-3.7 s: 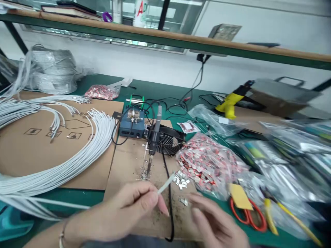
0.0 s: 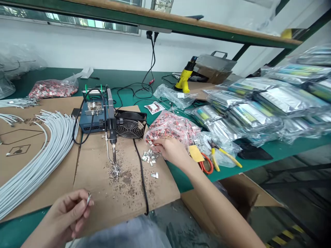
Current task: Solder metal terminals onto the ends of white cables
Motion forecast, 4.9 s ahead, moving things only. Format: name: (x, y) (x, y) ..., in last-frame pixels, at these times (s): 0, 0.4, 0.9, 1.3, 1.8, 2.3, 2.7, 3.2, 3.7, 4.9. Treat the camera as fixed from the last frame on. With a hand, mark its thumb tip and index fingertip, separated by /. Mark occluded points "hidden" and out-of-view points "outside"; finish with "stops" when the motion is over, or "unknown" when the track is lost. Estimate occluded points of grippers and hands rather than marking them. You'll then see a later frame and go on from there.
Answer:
white cable: (88, 200) (86, 184) (86, 189) (88, 189) (87, 187) (87, 188) (88, 188) (89, 186) (86, 188) (84, 188)
silver and orange connector terminal: hidden (151, 143) (123, 164) (118, 165) stops
left hand: (89, 198)/(87, 206) (110, 167)/(104, 172) (113, 168)/(112, 171) (113, 168)/(116, 170) (114, 167)/(114, 171) (114, 167)/(114, 170) (114, 167)/(114, 169) (114, 166)/(114, 169) (114, 168)/(113, 174) (115, 167)/(114, 173)
right hand: (160, 145)/(157, 147) (157, 149)/(158, 149) (122, 166)/(120, 165) (117, 165)/(119, 163) stops

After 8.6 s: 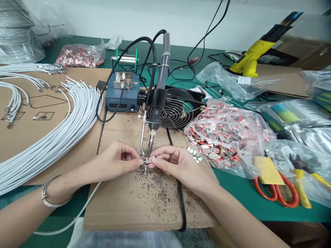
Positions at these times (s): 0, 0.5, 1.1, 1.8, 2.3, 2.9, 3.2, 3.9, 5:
white cable: (99, 184) (94, 195) (90, 202) (122, 183) (139, 198) (66, 185) (62, 185) (64, 182) hidden
silver and orange connector terminal: (151, 160) (155, 181) (159, 206) (150, 185) (151, 202) (116, 177) (115, 176) (114, 168) hidden
yellow sponge: (268, 171) (268, 171) (268, 171) (268, 171) (264, 171) (164, 157) (166, 164) (164, 167) (250, 188)
left hand: (145, 162)/(142, 168) (148, 178)/(144, 184) (150, 200)/(151, 201) (144, 185)/(131, 193) (139, 196)/(131, 194) (88, 183)/(98, 176) (86, 181)/(97, 173) (87, 176)/(96, 169) unknown
right hand: (151, 160)/(149, 157) (152, 177)/(148, 180) (153, 194)/(150, 201) (239, 175)/(226, 164) (267, 166)/(278, 167) (157, 150)/(155, 153) (159, 160)/(157, 161) (161, 169)/(155, 164) (307, 187)/(302, 181)

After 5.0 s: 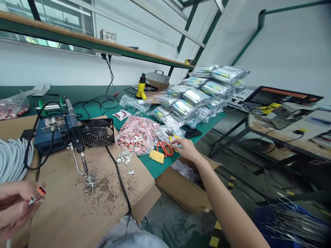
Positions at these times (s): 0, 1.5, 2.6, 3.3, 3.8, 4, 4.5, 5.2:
white cable: hidden (39, 230) (38, 230) (36, 237) (36, 238) (36, 237) (36, 238) outside
silver and orange connector terminal: hidden (84, 193) (92, 177) (93, 175) (94, 175) (94, 175) (94, 175) (94, 178)
right hand: (172, 145)/(171, 144) (165, 146)/(164, 144) (90, 177)/(92, 176) (91, 175)/(94, 175) (92, 176)/(95, 175) (93, 176)/(95, 176) (93, 175)/(94, 175) (93, 179)/(94, 177)

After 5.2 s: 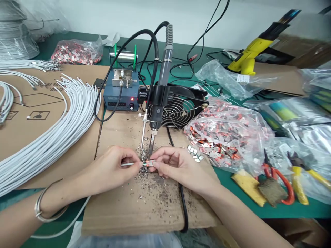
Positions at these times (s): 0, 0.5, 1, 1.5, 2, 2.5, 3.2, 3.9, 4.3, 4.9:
white cable: (88, 198) (89, 199) (91, 196) (91, 195) (91, 197) (91, 196) (91, 196) (103, 186) stops
silver and orange connector terminal: (151, 163) (149, 167) (152, 163) (152, 161) (153, 161) (151, 161) (151, 162) (150, 169) stops
left hand: (140, 165)/(140, 173) (140, 168)/(141, 177) (141, 165)/(142, 174) (142, 163)/(142, 171) (143, 163)/(144, 170) (142, 162)/(141, 171) (141, 165)/(141, 172) (145, 152)/(141, 156) (146, 152)/(139, 157) (147, 135)/(147, 137)
right hand: (151, 164)/(151, 162) (150, 168)/(147, 168) (149, 168)/(148, 162) (150, 163)/(150, 160) (153, 163)/(152, 160) (148, 170)/(150, 161) (147, 167)/(149, 164) (149, 169)/(150, 169) stops

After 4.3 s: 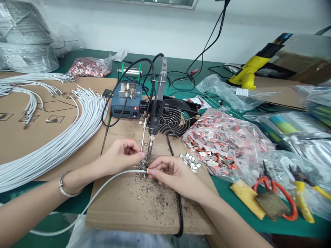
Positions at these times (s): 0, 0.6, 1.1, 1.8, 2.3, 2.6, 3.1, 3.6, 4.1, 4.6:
left hand: (146, 155)/(139, 159) (147, 140)/(147, 142) (146, 153)/(140, 153) (145, 157)/(141, 160) (145, 159)/(139, 160) (145, 158)/(139, 159) (146, 157)/(140, 161) (147, 156)/(141, 161) (146, 157)/(141, 162) (146, 155)/(141, 155)

